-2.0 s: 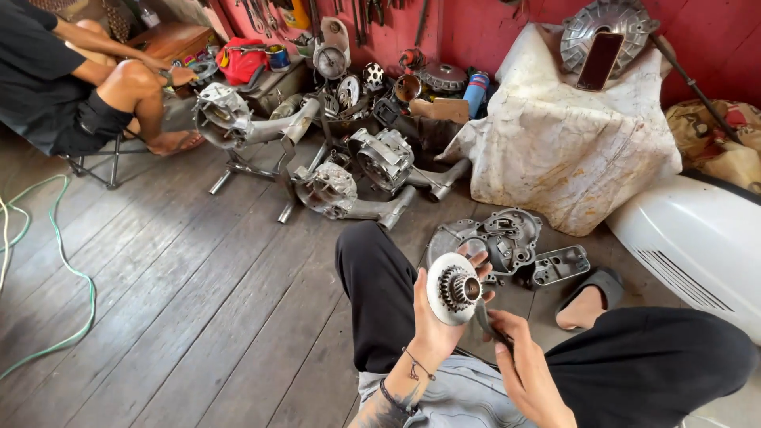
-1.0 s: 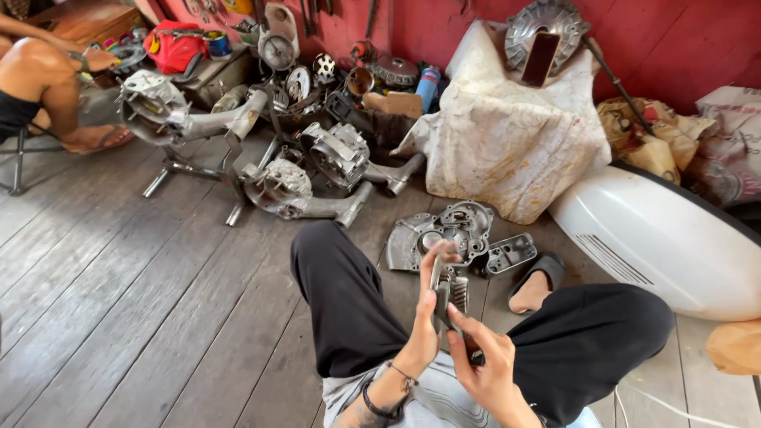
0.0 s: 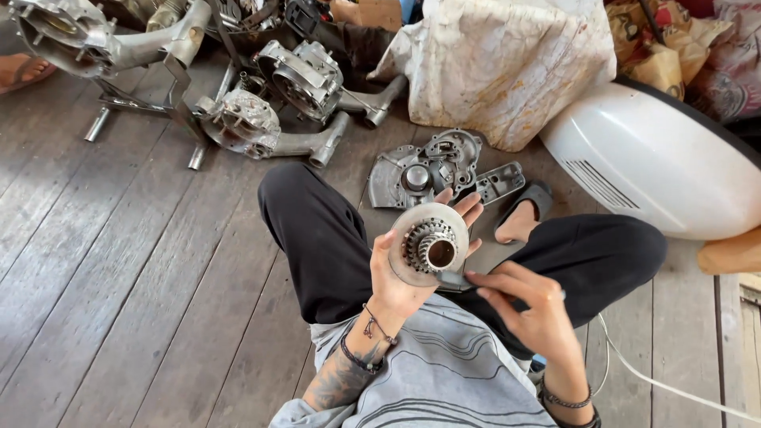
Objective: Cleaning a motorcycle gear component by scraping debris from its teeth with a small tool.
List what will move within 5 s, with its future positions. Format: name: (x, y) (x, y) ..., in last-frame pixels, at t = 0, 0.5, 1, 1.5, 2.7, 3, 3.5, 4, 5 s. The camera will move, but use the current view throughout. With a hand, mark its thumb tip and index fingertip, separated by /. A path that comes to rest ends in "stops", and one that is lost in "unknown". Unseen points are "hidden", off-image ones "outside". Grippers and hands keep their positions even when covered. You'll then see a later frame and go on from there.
silver gear with round plate: (429, 246) (431, 254) (438, 265) (437, 263) (492, 283) (484, 279) (451, 283) (460, 279) (429, 249)
slim dark gray cleaning tool: (487, 290) (475, 296) (482, 269) (466, 247) (549, 255) (538, 248) (525, 226) (499, 219) (444, 300)
left hand: (396, 229)/(451, 192) (385, 246)/(453, 195) (409, 269)/(461, 207) (409, 260)/(446, 206) (481, 241)/(518, 259) (473, 240)/(505, 249) (421, 243)/(467, 251) (416, 231)/(475, 249) (412, 205)/(432, 216)
right hand: (479, 287)/(468, 276) (464, 297)/(466, 272) (478, 265)/(469, 246) (476, 252)/(463, 234) (519, 256)/(529, 256) (509, 255)/(521, 253) (498, 233)/(520, 225) (473, 244)/(486, 230) (446, 296)/(431, 277)

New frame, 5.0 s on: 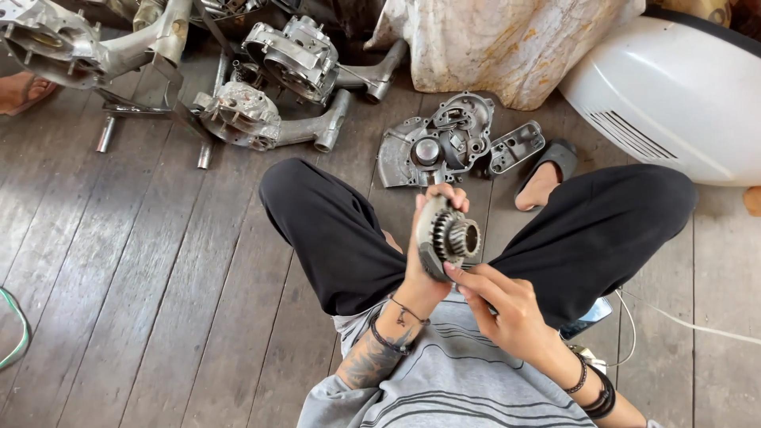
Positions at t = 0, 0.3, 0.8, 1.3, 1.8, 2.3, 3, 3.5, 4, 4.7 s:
silver gear with round plate: (445, 238) (443, 235) (449, 240) (457, 237) (457, 237) (447, 233) (417, 230) (419, 239) (428, 251) (428, 248)
slim dark gray cleaning tool: (466, 290) (465, 294) (468, 288) (475, 287) (476, 285) (468, 288) (474, 282) (489, 266) (481, 244) (486, 244)
left hand: (423, 193)/(445, 203) (418, 190)/(442, 201) (419, 201)/(450, 209) (426, 203)/(457, 207) (428, 202)/(457, 205) (418, 200)/(450, 199) (384, 189)/(418, 181) (389, 245)/(414, 152) (403, 259)/(441, 164) (400, 257)/(441, 162)
right hand: (468, 285)/(450, 268) (467, 294)/(451, 277) (466, 285)/(454, 264) (471, 275)/(459, 255) (478, 287)/(464, 268) (468, 293)/(459, 273) (479, 281)/(464, 276) (487, 269)/(471, 249) (481, 241)/(467, 221) (483, 243)/(469, 225)

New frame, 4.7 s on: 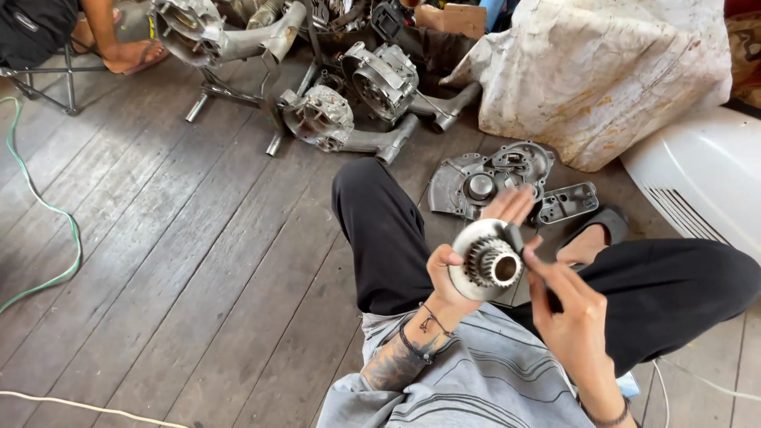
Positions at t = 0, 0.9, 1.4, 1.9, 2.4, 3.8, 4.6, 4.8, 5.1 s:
silver gear with round plate: (487, 260) (484, 258) (492, 263) (482, 239) (495, 250) (504, 280) (508, 293) stops
slim dark gray cleaning tool: (539, 273) (535, 292) (541, 279) (516, 304) (525, 293) (545, 238) (528, 235) (537, 224) (524, 239)
left hand: (464, 260)/(515, 188) (460, 255)/(516, 188) (469, 263)/(523, 192) (484, 262)/(481, 166) (499, 277)/(474, 182) (481, 230)/(528, 234) (501, 246)/(519, 251) (507, 242)/(529, 253) (504, 238)/(527, 247)
right hand: (535, 273)/(527, 251) (538, 294)/(531, 272) (543, 280)/(537, 257) (509, 298)/(500, 284) (510, 277)/(503, 271) (534, 246)/(521, 251) (519, 264)/(495, 279) (543, 254)/(505, 259) (530, 269)/(493, 275)

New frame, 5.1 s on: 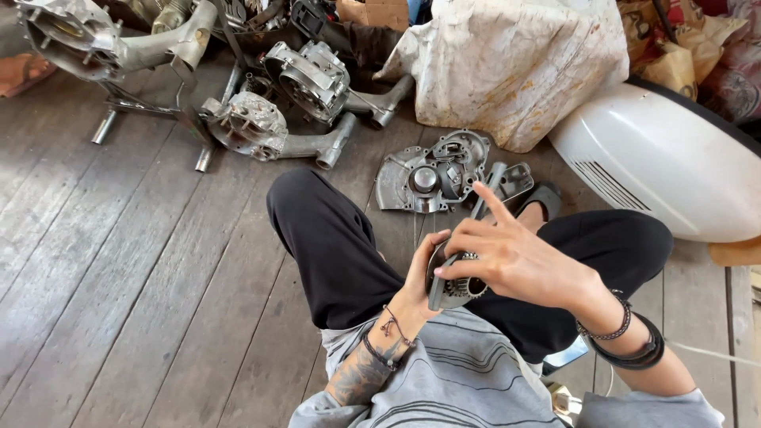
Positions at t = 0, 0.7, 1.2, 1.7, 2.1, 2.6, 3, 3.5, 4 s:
silver gear with round plate: (458, 282) (455, 276) (418, 243) (407, 244) (441, 259) (458, 264) (459, 267) (466, 268) (459, 264)
slim dark gray cleaning tool: (466, 232) (488, 213) (484, 267) (515, 276) (536, 271) (540, 288) (516, 287) (515, 291) (508, 279)
left hand: (449, 231)/(472, 237) (423, 223)/(479, 231) (359, 208)/(429, 170) (393, 264)/(402, 169) (441, 272)/(457, 194) (455, 278)/(479, 199) (459, 295)/(474, 197) (469, 298)/(475, 194) (461, 288)/(461, 192)
right hand: (476, 261)/(441, 273) (479, 232)/(460, 236) (471, 267)/(466, 261) (496, 271)/(482, 265) (510, 272)/(486, 267) (500, 292)/(504, 284) (504, 282)/(491, 288) (498, 292)/(486, 292) (511, 283)/(496, 287)

